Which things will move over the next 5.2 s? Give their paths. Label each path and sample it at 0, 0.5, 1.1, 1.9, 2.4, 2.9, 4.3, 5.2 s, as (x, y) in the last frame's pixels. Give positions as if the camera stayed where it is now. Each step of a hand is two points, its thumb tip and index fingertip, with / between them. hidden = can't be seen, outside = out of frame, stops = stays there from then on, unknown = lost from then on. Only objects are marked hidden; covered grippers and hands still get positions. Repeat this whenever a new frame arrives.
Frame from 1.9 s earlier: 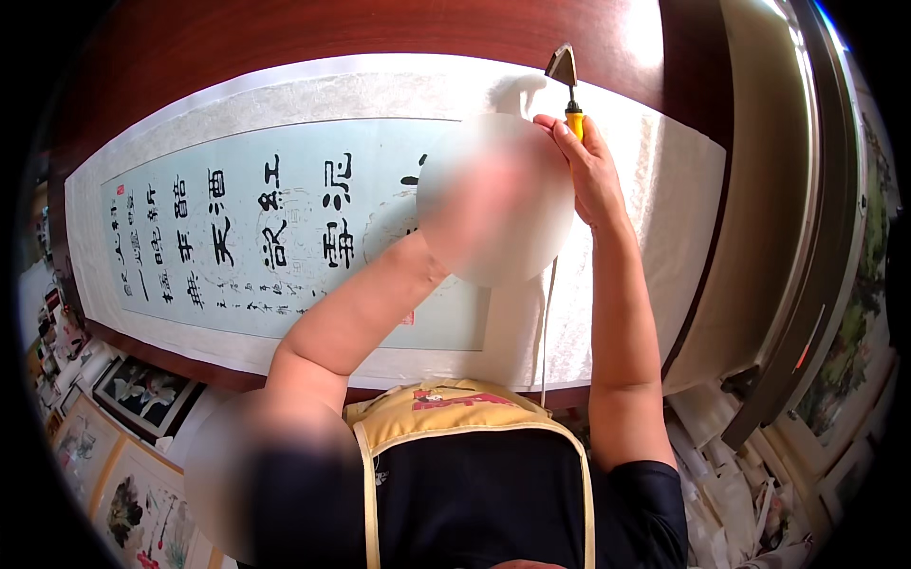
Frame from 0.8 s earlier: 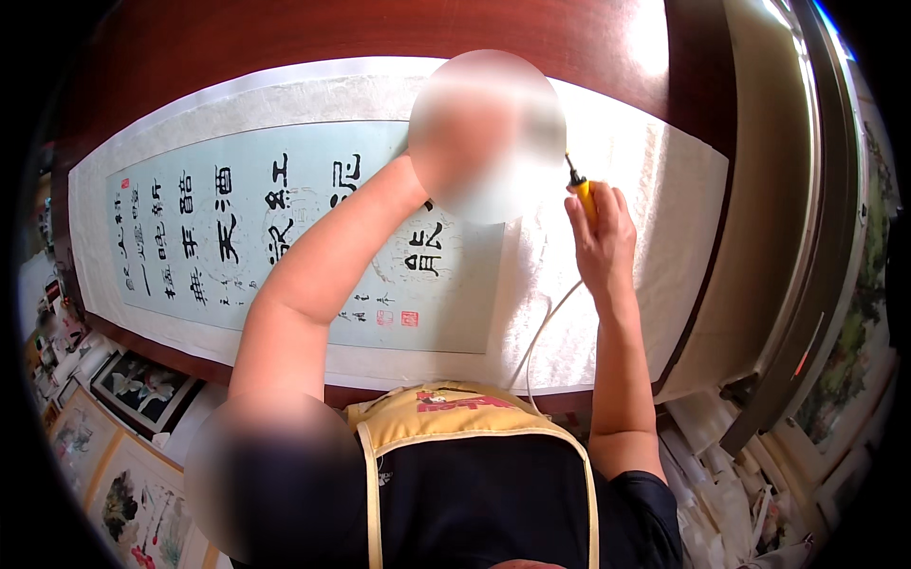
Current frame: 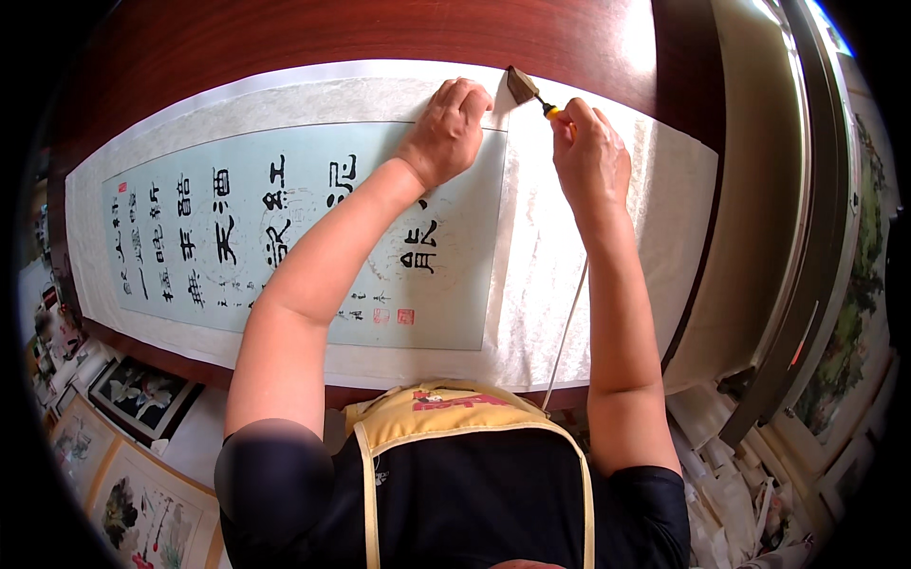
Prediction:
small tacking iron with yellow handle: (542, 102) (536, 129) (531, 212) (609, 267) (524, 277) (530, 244) (520, 310) (512, 351)
left hand: (470, 114)/(488, 106) (469, 114)/(482, 102) (477, 113)/(488, 93) (524, 339)/(534, 284) (541, 364)/(549, 314) (542, 365)/(554, 319) (441, 353)/(450, 340) (442, 347)/(448, 330)
right hand: (561, 120)/(566, 124) (556, 148)/(564, 150) (552, 234)/(561, 236) (617, 294)/(623, 294) (540, 299)/(548, 298) (545, 266)/(553, 268) (539, 327)/(548, 330) (532, 368)/(537, 370)

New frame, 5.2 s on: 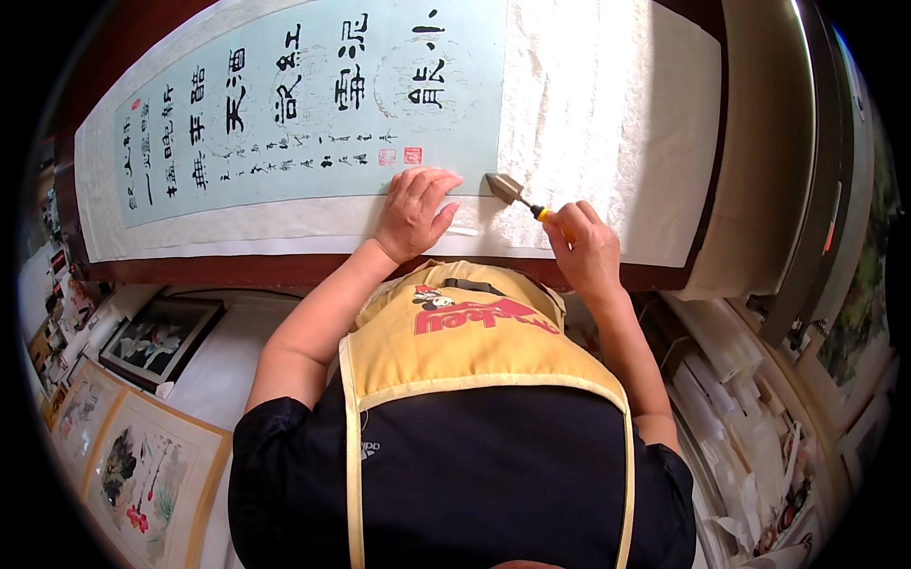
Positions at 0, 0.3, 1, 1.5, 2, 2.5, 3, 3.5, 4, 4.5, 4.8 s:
small tacking iron with yellow handle: (528, 205) (525, 219) (527, 154) (521, 95) (537, 26) (534, 14) (542, 75) (701, 211) (625, 303) hidden hidden
left hand: (452, 205)/(458, 180) (452, 206)/(459, 180) (452, 207)/(458, 181) (449, 209)/(457, 183) (450, 212)/(458, 185) (448, 212)/(456, 186) (448, 211)/(455, 186) (451, 205)/(458, 169) (504, 160)/(517, 114) (594, 222)/(617, 177) (600, 226)/(614, 175)
right hand: (551, 226)/(556, 227) (548, 238)/(552, 239) (546, 177)/(556, 177) (542, 111)/(552, 112) (552, 43)/(563, 46) (550, 30)/(558, 32) (556, 93)/(568, 97) (695, 231)/(696, 233) (614, 307)/(616, 310) (638, 249)/(637, 246) (662, 227)/(659, 224)

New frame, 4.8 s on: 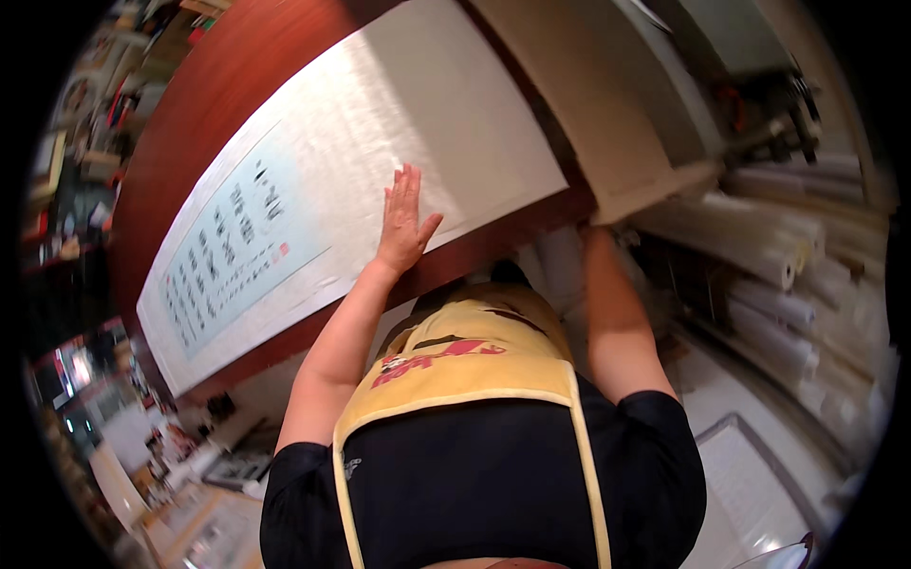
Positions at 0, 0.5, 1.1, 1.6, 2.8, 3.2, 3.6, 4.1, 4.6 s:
calligraphy scroll with white border and backing: (246, 222) (246, 222) (250, 223) (262, 212) (237, 248) stops
left hand: (444, 215)/(416, 168) (257, 251)/(231, 246) (270, 247)/(243, 241) (278, 246)/(248, 239) (232, 409)/(222, 408) (206, 373)/(198, 369) (197, 370)/(193, 367) (187, 380)/(185, 381) (159, 367)/(159, 366)
right hand: (589, 174)/(586, 174) (580, 220)/(591, 209) (542, 188)/(548, 184) (566, 181)/(576, 176) (225, 358)/(221, 357) (209, 352)/(206, 350) (203, 340)/(201, 337) (224, 333)/(226, 327) (227, 337)/(230, 332)

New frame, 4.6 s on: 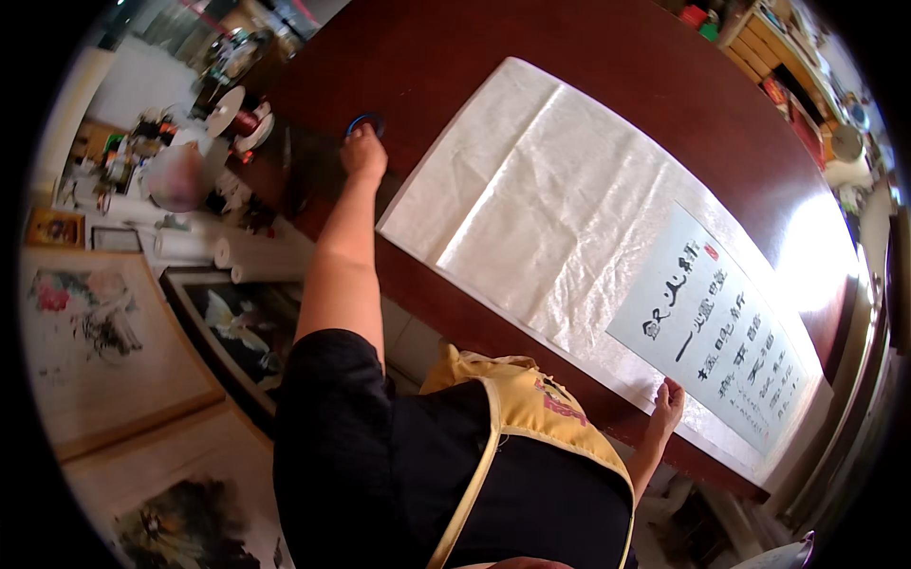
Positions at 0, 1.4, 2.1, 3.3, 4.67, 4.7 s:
blue roll of thin dark trim tape: (364, 129) (809, 469) (744, 341) stops
left hand: (369, 135)/(367, 131) (800, 450)/(800, 433) (764, 439)/(771, 424) (766, 455)/(764, 450) (773, 438)/(771, 437) (772, 431)/(770, 430)
right hand: (663, 384)/(664, 380) (735, 532)/(732, 534) (786, 497)/(781, 497) (743, 472)/(741, 470) (746, 511)/(743, 509) (744, 510)/(742, 508)

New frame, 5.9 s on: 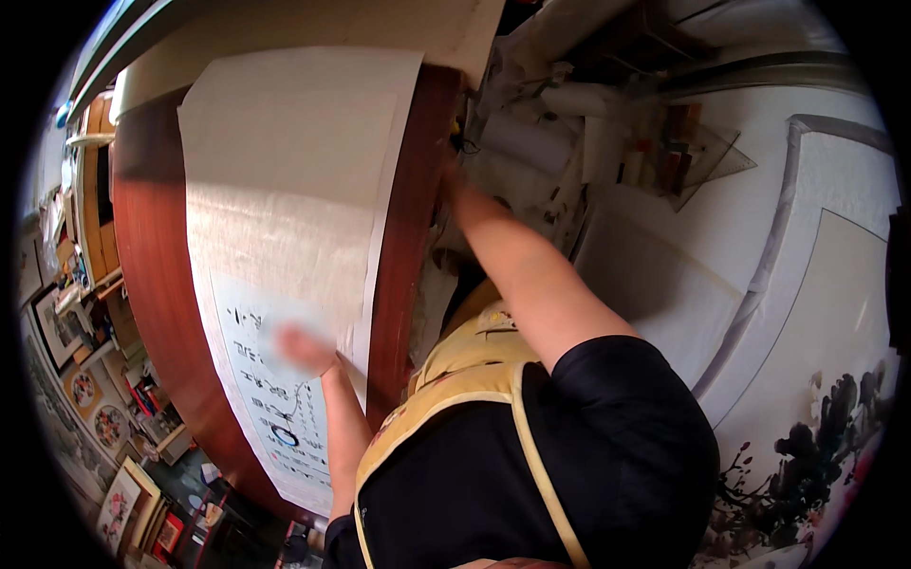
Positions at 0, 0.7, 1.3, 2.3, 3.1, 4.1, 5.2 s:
small tacking iron with yellow handle: (455, 134) hidden hidden (547, 132) (271, 320) (274, 290) (310, 259)
left hand: (294, 326)/(293, 323) (294, 327)/(294, 326) (298, 321)/(297, 320) (298, 336)/(295, 334) (278, 365)/(282, 362) (302, 344)/(312, 333) (322, 288)/(322, 293)
right hand: (423, 130)/(416, 139) (421, 173)/(443, 155) (446, 167)/(458, 149) (514, 148)/(523, 147) (309, 359)/(294, 337) (313, 333)/(315, 314) (336, 280)/(350, 274)

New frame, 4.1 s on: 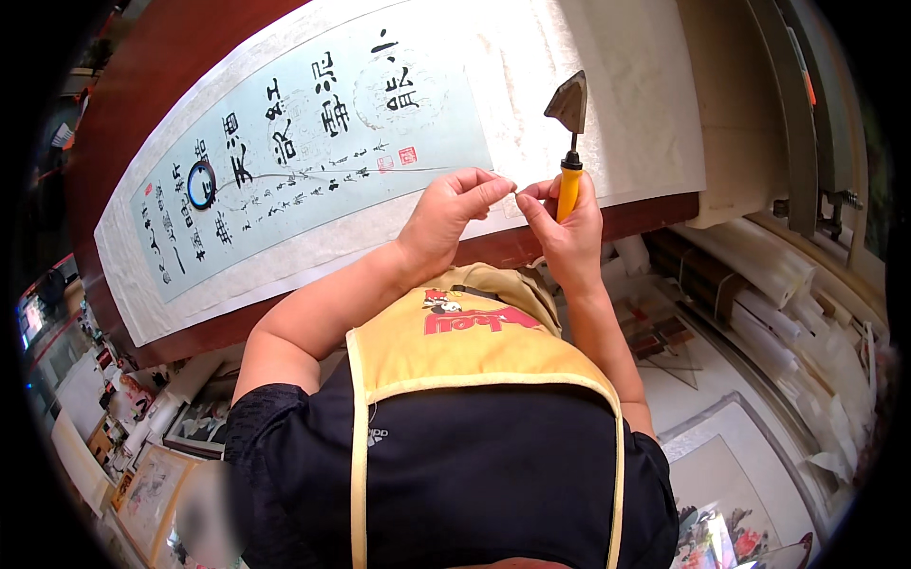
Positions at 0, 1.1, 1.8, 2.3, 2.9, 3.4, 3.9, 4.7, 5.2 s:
small tacking iron with yellow handle: (574, 145) (604, 175) (562, 198) (524, 200) (529, 194) (527, 196) (528, 198) stops
blue roll of thin dark trim tape: (201, 185) (201, 185) (201, 185) (201, 185) (201, 185) (201, 185) (234, 138) (246, 115) (246, 115)
left hand: (504, 188)/(508, 190) (484, 152)/(477, 153) (487, 150)/(478, 151) (485, 152)/(478, 153) (484, 153)/(478, 153) (461, 80)/(461, 76) (439, 2)/(435, 1) outside outside
right hand: (521, 196)/(549, 193) (586, 202)/(582, 207) (561, 227)/(569, 221) (542, 221)/(550, 218) (545, 212)/(555, 213) (546, 214)/(557, 215) (548, 218)/(557, 217) stops

